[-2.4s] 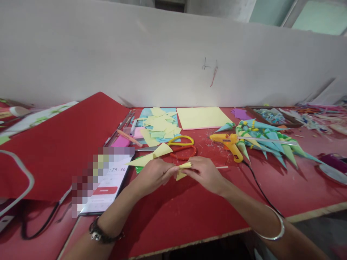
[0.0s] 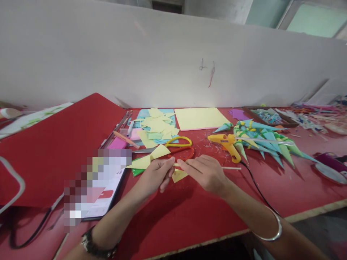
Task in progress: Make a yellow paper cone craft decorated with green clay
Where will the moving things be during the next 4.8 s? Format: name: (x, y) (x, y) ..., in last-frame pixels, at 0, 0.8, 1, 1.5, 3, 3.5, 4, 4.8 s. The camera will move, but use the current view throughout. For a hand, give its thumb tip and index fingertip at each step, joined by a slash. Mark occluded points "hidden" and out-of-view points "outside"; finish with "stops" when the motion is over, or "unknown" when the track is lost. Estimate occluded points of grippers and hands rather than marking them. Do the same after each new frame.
thin wooden stick: (207, 167) (207, 163) (209, 163) (209, 164) (191, 171) (192, 168) (194, 163) (197, 161)
fringed yellow paper piece: (177, 165) (180, 166) (180, 165) (178, 166) (169, 162) (169, 160) (171, 176) (171, 176)
fringed yellow paper piece: (179, 176) (179, 176) (179, 176) (179, 176) (179, 176) (173, 175) (178, 169) (175, 154)
left hand: (175, 157)/(170, 176) (178, 162)/(167, 182) (177, 158)/(170, 178) (176, 158)/(168, 177) (161, 156)/(163, 151) (164, 157)/(170, 157) (168, 157)/(172, 164) (173, 157)/(175, 150)
right hand: (188, 168)/(178, 163) (185, 167)/(181, 163) (187, 165)/(183, 162) (188, 165)/(184, 163) (181, 176)/(177, 178) (178, 175)/(178, 173) (190, 165)/(182, 167) (185, 162)/(181, 149)

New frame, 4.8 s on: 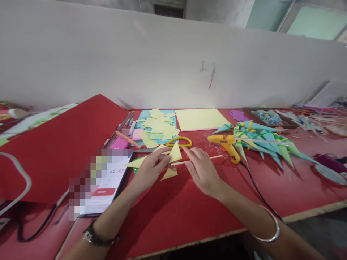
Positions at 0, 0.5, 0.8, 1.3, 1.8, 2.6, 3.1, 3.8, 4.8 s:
thin wooden stick: (196, 160) (202, 159) (202, 160) (200, 162) (198, 162) (197, 160) (196, 161) (197, 167) (202, 170)
fringed yellow paper piece: (175, 153) (180, 156) (182, 156) (180, 158) (180, 161) (180, 159) (182, 157) (184, 160) (186, 167)
left hand: (173, 156)/(175, 150) (176, 160)/(180, 167) (178, 162)/(178, 177) (177, 165)/(174, 176) (176, 165)/(167, 179) (177, 170)/(172, 170) (178, 164)/(174, 168) (178, 166)/(175, 173) (177, 162)/(180, 169)
right hand: (185, 162)/(181, 149) (182, 160)/(185, 158) (181, 161)/(187, 164) (181, 165)/(185, 168) (178, 168)/(187, 172) (183, 163)/(187, 170) (182, 162)/(186, 169) (182, 168)/(182, 166) (182, 169)/(180, 169)

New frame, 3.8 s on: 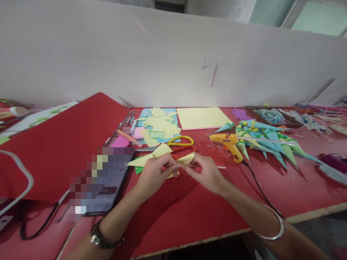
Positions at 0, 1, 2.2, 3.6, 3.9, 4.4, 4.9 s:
thin wooden stick: (198, 166) (205, 169) (198, 168) (210, 181) (219, 179) (221, 187) (207, 182)
fringed yellow paper piece: (186, 159) (188, 167) (186, 167) (181, 178) (179, 177) (174, 196) (170, 206)
left hand: (179, 165)/(176, 172) (179, 161)/(181, 168) (177, 161)/(166, 178) (177, 177)/(168, 188) (173, 169)/(163, 197) (173, 187)/(161, 213) (168, 196)/(160, 232)
right hand: (183, 167)/(183, 165) (184, 168)/(182, 168) (183, 171)/(179, 171) (182, 180)/(178, 183) (183, 180)/(177, 174) (188, 198)/(178, 189) (183, 202)/(172, 195)

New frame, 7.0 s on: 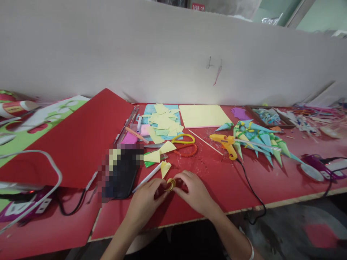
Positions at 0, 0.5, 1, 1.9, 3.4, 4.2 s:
fringed yellow paper piece: (171, 184) (169, 181) (173, 177) (179, 179) (181, 186) (184, 191)
left hand: (168, 189)/(167, 190) (166, 188)/(167, 191) (169, 185)/(169, 188) (173, 187)/(176, 191) (173, 191)/(177, 194) (173, 192)/(176, 195)
right hand: (174, 188)/(174, 183) (225, 158)/(218, 153) (209, 160)/(209, 154) (188, 182)/(184, 175) (187, 184)/(183, 177) (188, 185)/(183, 182)

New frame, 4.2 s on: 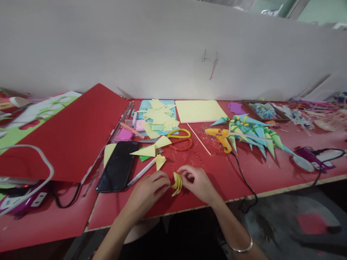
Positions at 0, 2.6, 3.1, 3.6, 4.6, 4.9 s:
fringed yellow paper piece: (160, 161) (172, 176) (173, 174) (171, 165) (166, 159) (170, 163)
fringed yellow paper piece: (177, 183) (191, 160) stops
left hand: (167, 185)/(170, 188) (163, 175)/(165, 176) (167, 178)/(167, 179) (166, 178)/(167, 161) (164, 162)/(165, 164) (164, 170)/(168, 170)

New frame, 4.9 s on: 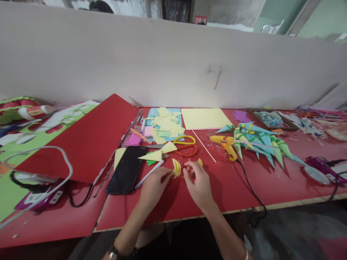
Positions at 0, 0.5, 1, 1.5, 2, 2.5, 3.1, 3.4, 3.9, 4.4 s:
fringed yellow paper piece: (176, 168) (175, 183) (175, 180) (176, 181) (177, 183) (180, 180) (178, 187) stops
left hand: (171, 174)/(175, 175) (171, 188)/(172, 191) (170, 188)/(172, 189) (171, 188)/(173, 189) (168, 184)/(170, 186) (168, 187)/(170, 185) (170, 187)/(173, 185) (177, 196)/(175, 197) (176, 194)/(176, 188) (176, 193)/(175, 189)
right hand: (186, 170)/(184, 166) (180, 186)/(176, 179) (176, 190)/(176, 179) (179, 191)/(176, 180) (185, 182)/(183, 184) (188, 183)/(192, 189) (189, 188)/(183, 172) (187, 193)/(176, 180) (186, 195)/(180, 190) (183, 193)/(180, 188)

